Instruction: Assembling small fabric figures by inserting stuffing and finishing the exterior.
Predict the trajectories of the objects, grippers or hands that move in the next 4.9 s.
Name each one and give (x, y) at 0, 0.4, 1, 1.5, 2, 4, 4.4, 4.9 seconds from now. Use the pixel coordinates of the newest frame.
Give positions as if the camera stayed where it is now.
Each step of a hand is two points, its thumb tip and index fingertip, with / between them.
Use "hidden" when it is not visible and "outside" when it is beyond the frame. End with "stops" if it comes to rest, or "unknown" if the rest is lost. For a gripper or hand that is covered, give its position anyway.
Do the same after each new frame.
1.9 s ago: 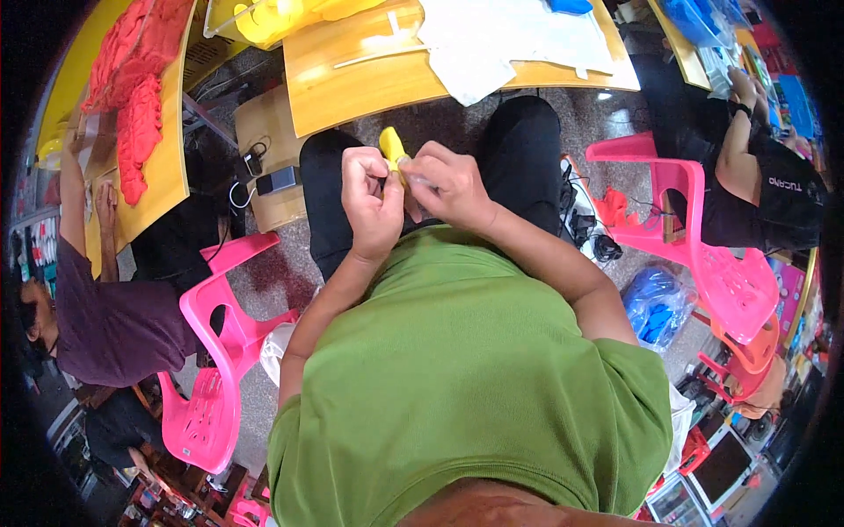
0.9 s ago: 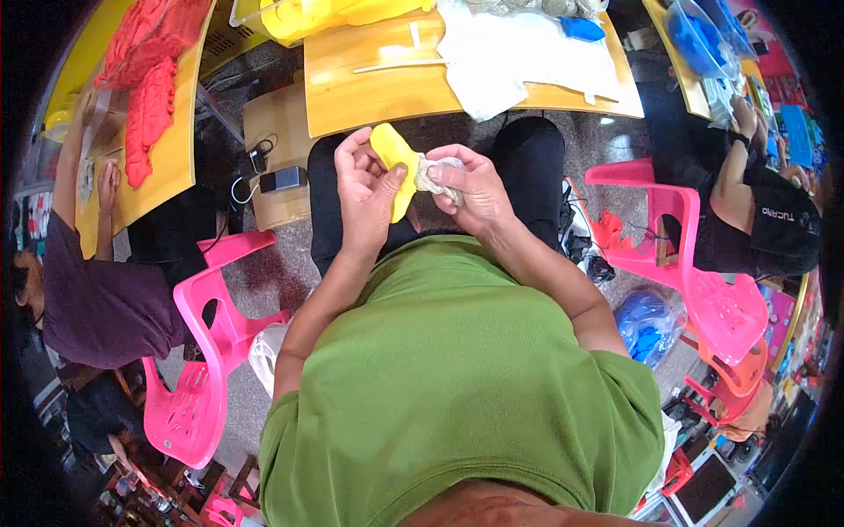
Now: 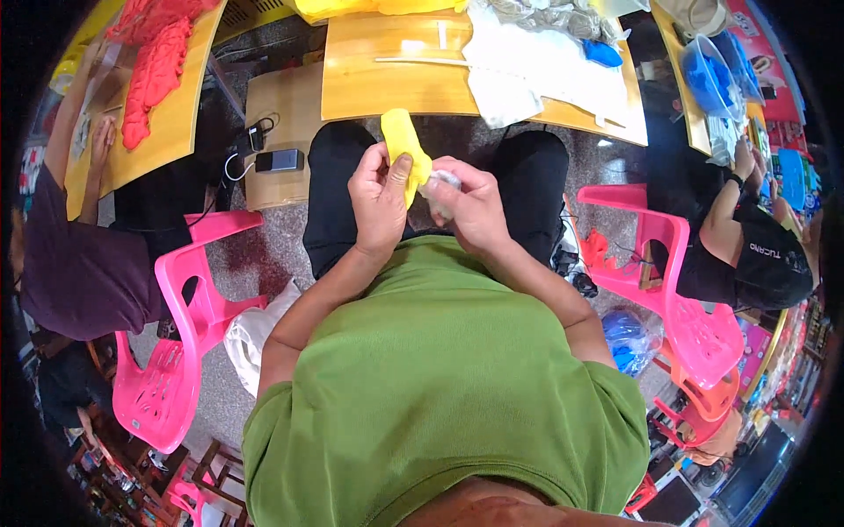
yellow fabric figure shell: (407, 152) (418, 155) (405, 176) (412, 187) (411, 192) (417, 193) (418, 190) (415, 205)
grayish-white stuffing insert: (442, 186) (450, 182) (445, 186) (447, 186) (442, 190) (449, 192) (457, 192) (451, 204)
left hand: (410, 156)/(405, 149) (422, 167)/(426, 165) (428, 185)/(429, 164) (433, 197)/(430, 173) (409, 172)/(402, 168) (426, 193)/(429, 182) (428, 196)/(422, 165) (401, 189)/(418, 198)
right hand: (430, 182)/(425, 171) (429, 181)/(431, 169) (428, 194)/(422, 184) (425, 193)/(421, 181) (423, 204)/(418, 193) (435, 192)/(438, 178) (435, 200)/(443, 181) (440, 216)/(436, 204)

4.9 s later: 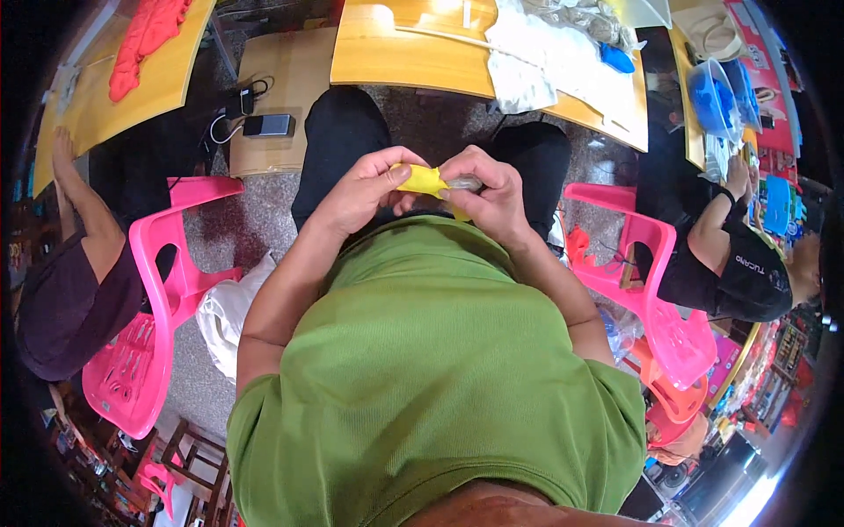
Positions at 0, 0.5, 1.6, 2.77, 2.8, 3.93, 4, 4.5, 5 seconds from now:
yellow fabric figure shell: (423, 180) (416, 179) (434, 209) (431, 212) (430, 212) (428, 217) (425, 217) (450, 227) (431, 223)
grayish-white stuffing insert: (462, 183) (451, 184) hidden (464, 201) (463, 202) (454, 209) (452, 210) (434, 198) (417, 197)
left hand: (411, 162)/(427, 173) (433, 191)/(437, 183) (426, 204)/(427, 195) (432, 191)/(434, 199) (432, 191)/(433, 200) (445, 221)/(434, 210) (447, 227)/(437, 213) (445, 209)/(439, 176) (426, 201)/(431, 197)
right hand: (448, 194)/(447, 181) (452, 190)/(448, 167) (457, 216)/(448, 211) (449, 201)/(450, 193) (447, 204)/(449, 195) (451, 219)/(450, 204) (447, 221)/(448, 208) (444, 204)/(446, 180) (448, 214)/(454, 213)

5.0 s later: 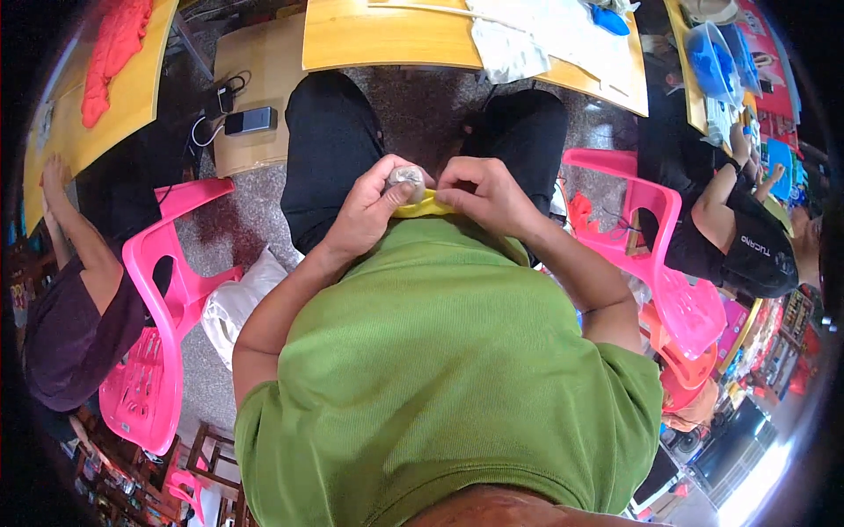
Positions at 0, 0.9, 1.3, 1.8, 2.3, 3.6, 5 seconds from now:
yellow fabric figure shell: (425, 207) (419, 213) (423, 213) (423, 213) (420, 216) (397, 210) (404, 172)
grayish-white stuffing insert: (406, 182) (404, 191) (409, 194) (410, 193) (411, 193) (384, 194) (390, 166)
left hand: (416, 185)/(422, 179) (406, 187)/(418, 183) (417, 196)/(420, 184) (415, 196)/(415, 188) (415, 197)/(416, 188) (395, 198)/(394, 191) (395, 174)/(400, 158)
right hand: (441, 195)/(448, 194) (439, 206)/(448, 197) (441, 199)/(448, 195) (439, 206)/(449, 198) (437, 208)/(445, 204) (414, 201)/(420, 192) (406, 165)/(412, 165)

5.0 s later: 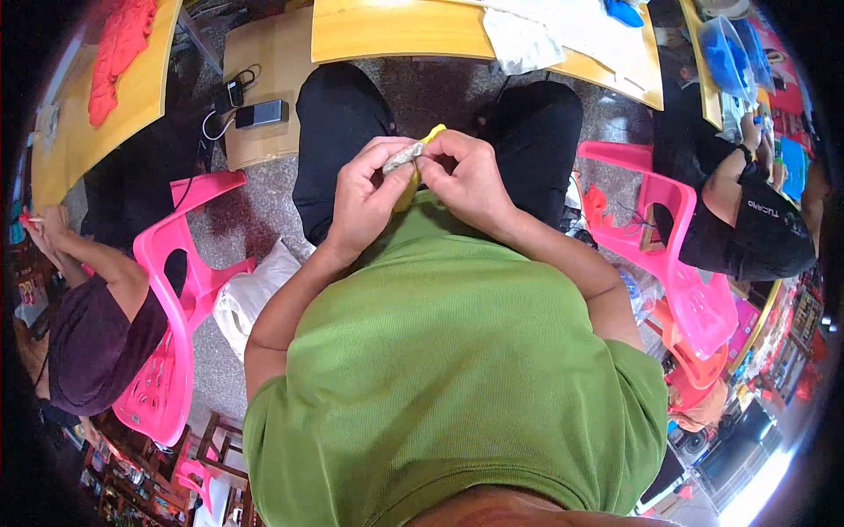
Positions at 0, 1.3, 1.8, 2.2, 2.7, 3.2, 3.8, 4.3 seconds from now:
yellow fabric figure shell: (417, 165) (417, 160) (418, 151) (415, 155) (415, 155) (400, 138) (407, 139) (416, 136)
grayish-white stuffing insert: (402, 158) (409, 172) (409, 168) (406, 175) (410, 179) (402, 167) (393, 153) (401, 154)
left hand: (407, 166)/(413, 151) (403, 180)/(410, 162) (405, 177)/(408, 160) (400, 178)/(400, 171) (404, 184)/(402, 178) (389, 141)/(401, 140) (395, 153)/(399, 129) (391, 134)/(394, 130)
right hand: (419, 157)/(425, 157) (426, 177)/(432, 178) (414, 173)/(423, 174) (415, 185)/(426, 185) (422, 184)/(431, 183) (409, 193)/(418, 184) (409, 175)/(410, 126) (419, 173)/(421, 116)

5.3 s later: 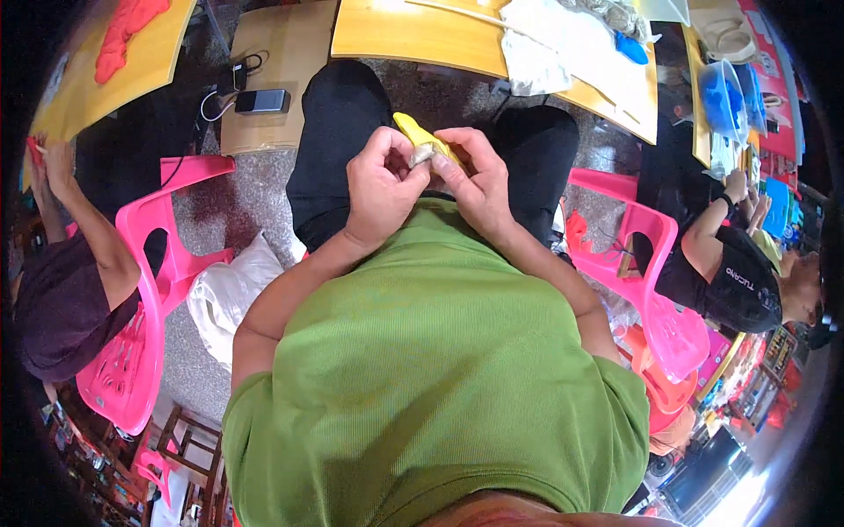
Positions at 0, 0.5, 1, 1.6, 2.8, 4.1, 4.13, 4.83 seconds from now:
yellow fabric figure shell: (425, 138) (426, 136) (431, 143) (433, 165) (434, 169) (432, 177) (433, 178) (428, 186)
grayish-white stuffing insert: (422, 154) (435, 165) (425, 157) (424, 169) (447, 161) (442, 171) (442, 171) (441, 179)
left hand: (425, 161)/(409, 156) (432, 154)/(416, 151) (413, 142)/(411, 147) (412, 155)/(405, 169) (434, 179)/(434, 173) (426, 189)/(430, 167) (426, 190)/(430, 169) (422, 198)/(425, 174)
right hand: (436, 160)/(435, 140) (447, 159)/(448, 146) (423, 160)/(441, 144) (423, 171)/(429, 158) (448, 166)/(441, 148) (444, 201)/(445, 177) (443, 203)/(446, 181) (445, 203)/(463, 197)

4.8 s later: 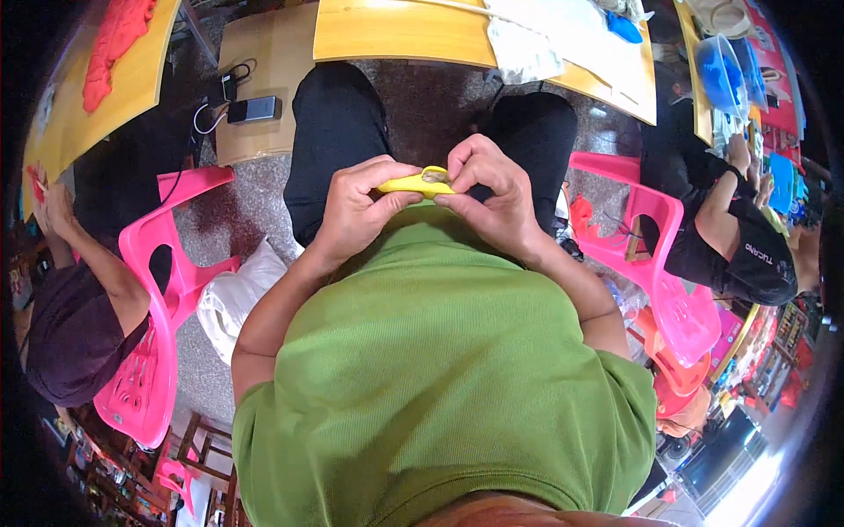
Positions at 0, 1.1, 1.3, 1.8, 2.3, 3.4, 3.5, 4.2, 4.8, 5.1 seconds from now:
yellow fabric figure shell: (422, 184) (421, 206) (428, 211) (428, 206) (431, 199) (430, 172) (431, 172) (435, 156) (450, 153) (443, 166)
grayish-white stuffing insert: (435, 177) (438, 209) (440, 216) (441, 207) (444, 201) hidden hidden hidden hidden hidden
left hand: (417, 197)/(419, 173) (422, 218)/(429, 195) (425, 224)/(433, 199) (429, 220)/(435, 198) (430, 215)/(432, 197) (417, 171)/(417, 174) (418, 166)/(421, 167) (419, 169)/(421, 153) (363, 125)/(424, 144) (351, 114)/(427, 146)
right hand: (440, 201)/(458, 193) (444, 204)/(451, 198) (447, 202)/(451, 204) (447, 210)/(457, 197) (455, 194)/(457, 182) (445, 163)/(446, 163) (444, 164)/(445, 162) (448, 158)/(443, 163) (479, 161)/(472, 142) (465, 184)/(463, 155)

